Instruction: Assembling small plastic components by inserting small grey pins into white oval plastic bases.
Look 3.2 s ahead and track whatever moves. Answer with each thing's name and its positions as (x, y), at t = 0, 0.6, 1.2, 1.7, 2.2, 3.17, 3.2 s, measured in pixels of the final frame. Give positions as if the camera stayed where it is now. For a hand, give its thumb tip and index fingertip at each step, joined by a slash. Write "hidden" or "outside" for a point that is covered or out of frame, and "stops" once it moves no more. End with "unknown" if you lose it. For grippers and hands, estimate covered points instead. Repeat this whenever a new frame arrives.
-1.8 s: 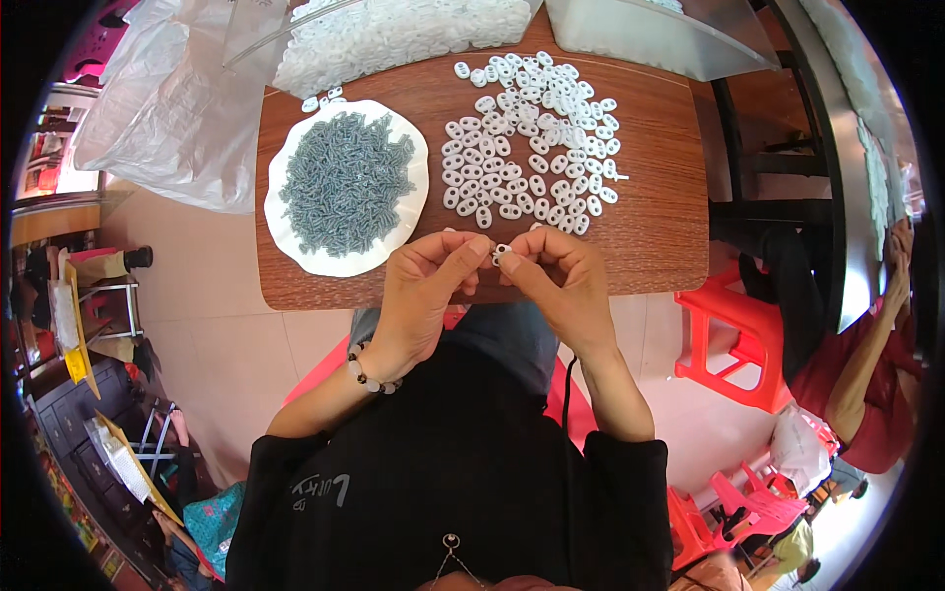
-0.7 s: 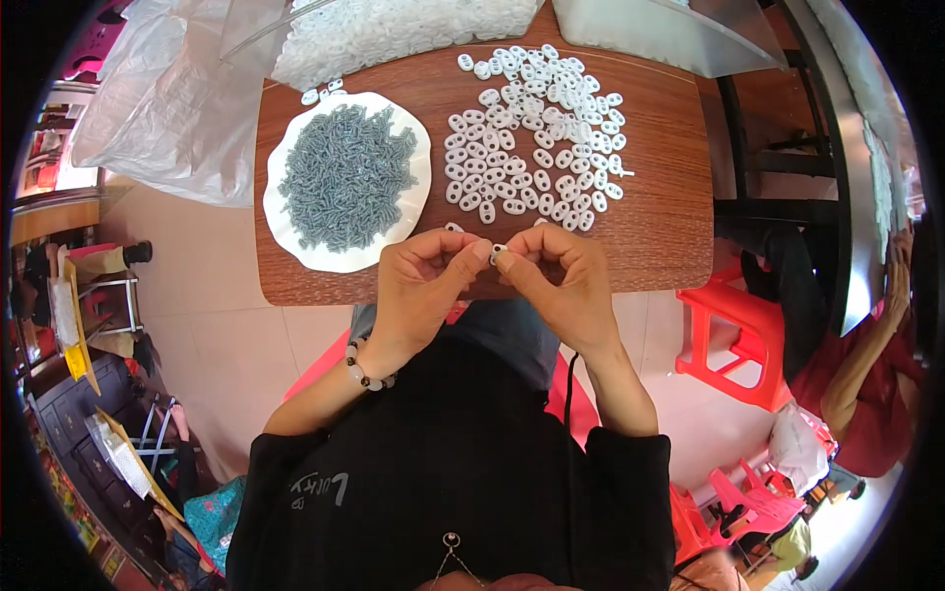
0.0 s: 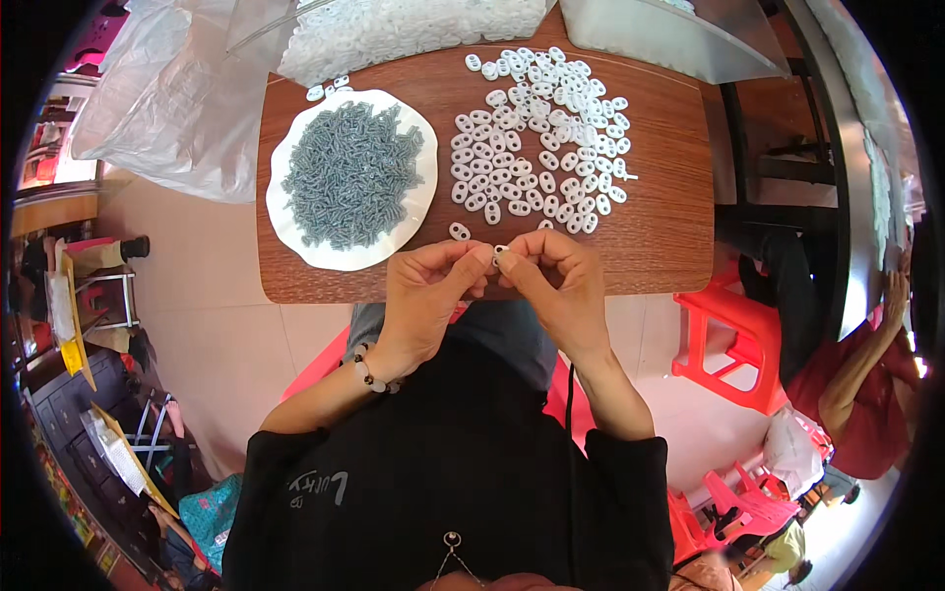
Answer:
white plastic plunger insert: (499, 254) (500, 255) (506, 252) (502, 254) (523, 248) (571, 266) (571, 266)
small grey spring pin: hidden hidden (497, 252) (503, 249) (509, 245) (559, 259) (559, 259)
left hand: (479, 255)/(488, 252) (482, 254)/(491, 252) (464, 241)/(493, 252) (475, 251)/(488, 256) (479, 247)/(492, 246) (499, 225)/(499, 205) (498, 224)/(498, 205)
right hand: (506, 258)/(505, 262) (505, 261)/(506, 264) (513, 258)/(510, 260) (509, 259)/(506, 261) (528, 254)/(528, 255) (575, 272)/(575, 275) (575, 271)/(574, 273)

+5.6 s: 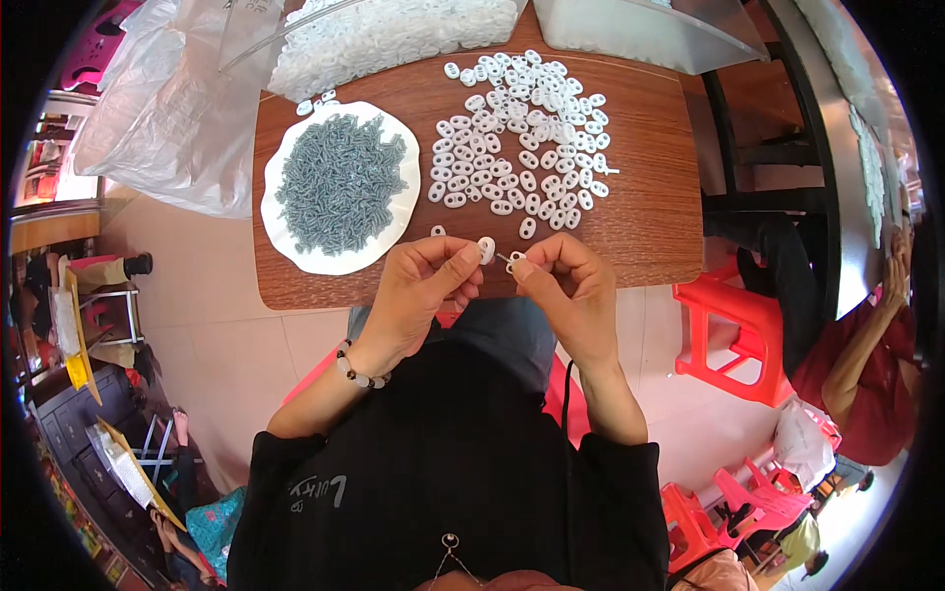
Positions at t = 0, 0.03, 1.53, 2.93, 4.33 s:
white plastic plunger insert: (515, 260) (515, 261) (503, 277) (510, 323) (506, 266)
white oval two-hole base: (486, 250) (484, 250) (490, 275) (501, 323) (497, 263)
left hand: (472, 247)/(482, 259) (472, 247)/(481, 259) (482, 274)/(487, 276) (487, 322)/(498, 332) (487, 265)/(499, 274)
right hand: (517, 266)/(523, 272) (518, 266)/(524, 272) (506, 286)/(504, 268) (502, 337)/(477, 304) (554, 273)/(523, 230)

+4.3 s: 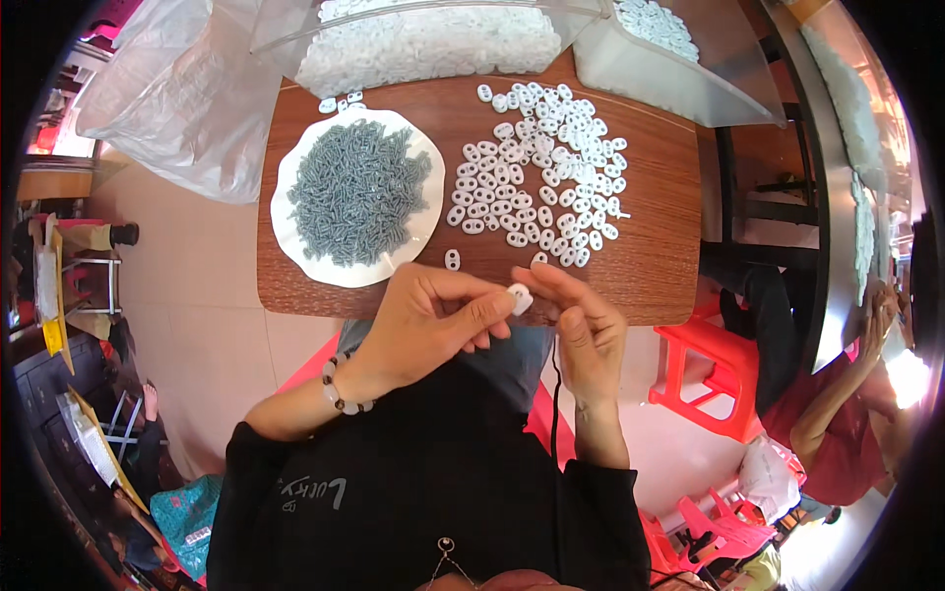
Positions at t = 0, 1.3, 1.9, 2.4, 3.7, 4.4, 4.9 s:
white plastic plunger insert: (492, 222) (492, 222) (497, 247) (498, 321) (510, 289) (510, 293) (501, 284)
left hand: (509, 299)/(516, 307) (461, 311)/(453, 309) (459, 299)/(457, 293) (493, 333)/(489, 325) (292, 265)/(286, 256) (347, 190)/(340, 180) (350, 187)/(349, 203)
right hand: (571, 314)/(541, 265) (497, 233)/(496, 215) (516, 241)/(511, 236) (503, 316)/(489, 287) (517, 294)/(517, 291) (512, 299)/(515, 296) (508, 290)/(508, 287)

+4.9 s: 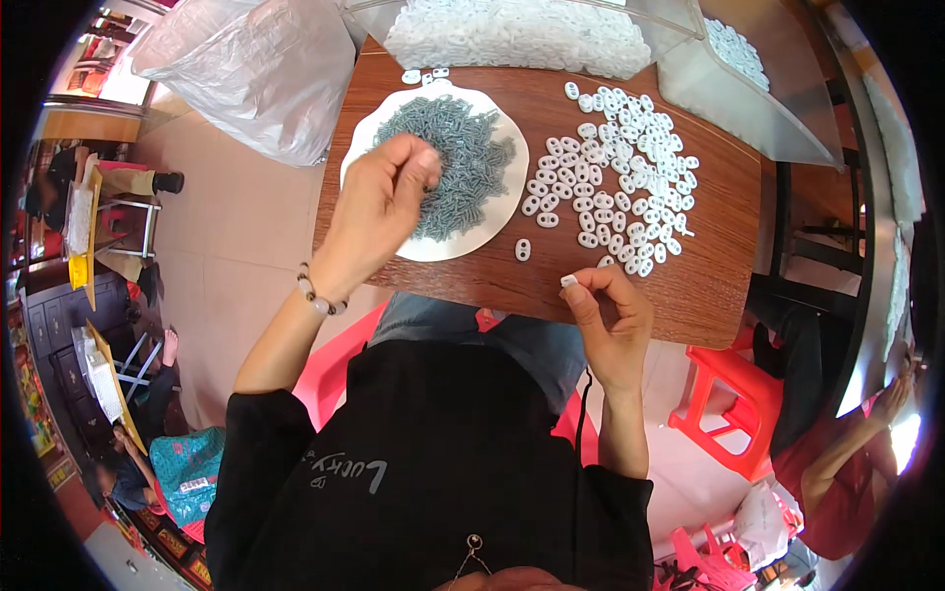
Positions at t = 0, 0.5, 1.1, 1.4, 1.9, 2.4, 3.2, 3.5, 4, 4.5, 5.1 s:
white plastic plunger insert: (569, 281) (559, 261) (558, 258) (559, 259) (554, 262) (565, 253) (563, 258) (561, 260) (559, 262) (635, 276) (640, 291)
small grey spring pin: hidden (544, 257) (550, 259) (550, 259) (551, 257) (552, 256) (553, 263) (552, 265) (589, 271) (623, 276) (628, 290)
left hand: (430, 162)/(426, 178) (537, 244)/(528, 261) (547, 253)/(534, 264) (546, 254)/(535, 262) (545, 260)/(537, 261) (536, 241)/(540, 255) (546, 262)/(549, 256) (545, 265)/(548, 259) (542, 263)/(546, 260) (551, 271)/(555, 255) (579, 261)/(574, 249)
right hand: (572, 288)/(572, 286) (564, 272)/(562, 275) (566, 269)/(558, 275) (565, 269)/(558, 277) (558, 272)/(556, 286) (570, 264)/(560, 272) (570, 268)/(560, 277) (566, 271)/(557, 279) (565, 272)/(556, 280) (637, 286)/(629, 288) (642, 301)/(631, 300)

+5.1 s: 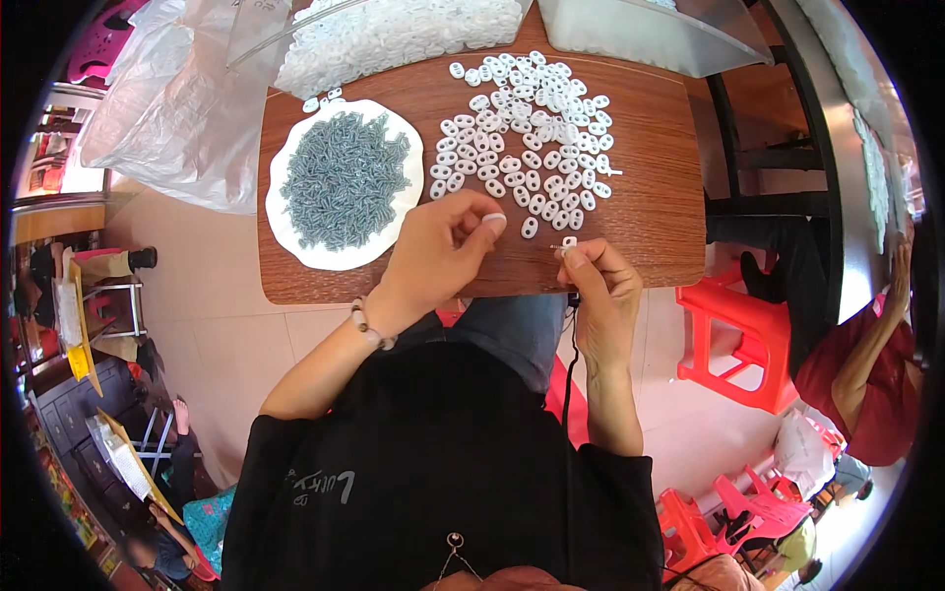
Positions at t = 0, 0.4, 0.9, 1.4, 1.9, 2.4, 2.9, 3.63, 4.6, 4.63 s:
white plastic plunger insert: (570, 244) (543, 243) (510, 249) (504, 249) (499, 248) (493, 259) (501, 279) (493, 307) (490, 325) (489, 325)
small grey spring pin: (557, 247) (530, 243) (496, 253) (491, 254) (488, 253) hidden hidden hidden hidden hidden
white oval two-hole base: (495, 219) (476, 237) (470, 249) (475, 251) (474, 250) (480, 260) (489, 277) (486, 301) (484, 322) (484, 322)
left hand: (501, 231)/(497, 221) (471, 234)/(479, 224) (457, 247)/(475, 229) (460, 252)/(474, 232) (458, 250)/(473, 233) (466, 260)/(478, 241) (476, 274)/(487, 262) (479, 288)/(489, 296) (481, 323)/(485, 332) (481, 323)/(485, 333)
right hand: (573, 254)/(563, 256) (547, 253)/(541, 250) (516, 260)/(519, 271) (508, 261)/(516, 275) (504, 260)/(511, 271) (497, 266)/(503, 277) (493, 297)/(501, 256) (480, 339)/(476, 266) (475, 345)/(472, 297) (475, 347)/(473, 298)

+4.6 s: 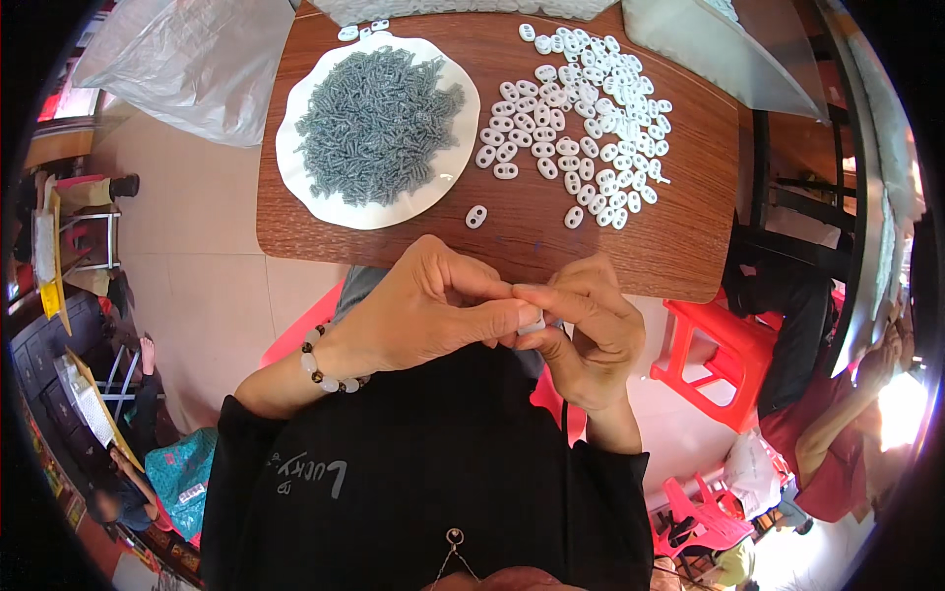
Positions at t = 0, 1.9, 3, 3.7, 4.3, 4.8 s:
white plastic plunger insert: (536, 322) (565, 263) hidden hidden hidden hidden
white oval two-hole base: (530, 318) (561, 259) hidden hidden hidden hidden
small white plastic piece: hidden hidden hidden hidden (564, 118) (543, 211)
left hand: (530, 320)/(528, 329) (555, 243)/(547, 284) (500, 221)/(482, 264) (523, 245)/(506, 267) (526, 223)/(534, 221) (529, 200)/(544, 213)
right hand: (512, 341)/(524, 291) (563, 282)/(549, 208) (680, 79)/(683, 71) (591, 106)/(590, 85) (585, 120)/(579, 112) (580, 219)/(561, 210)

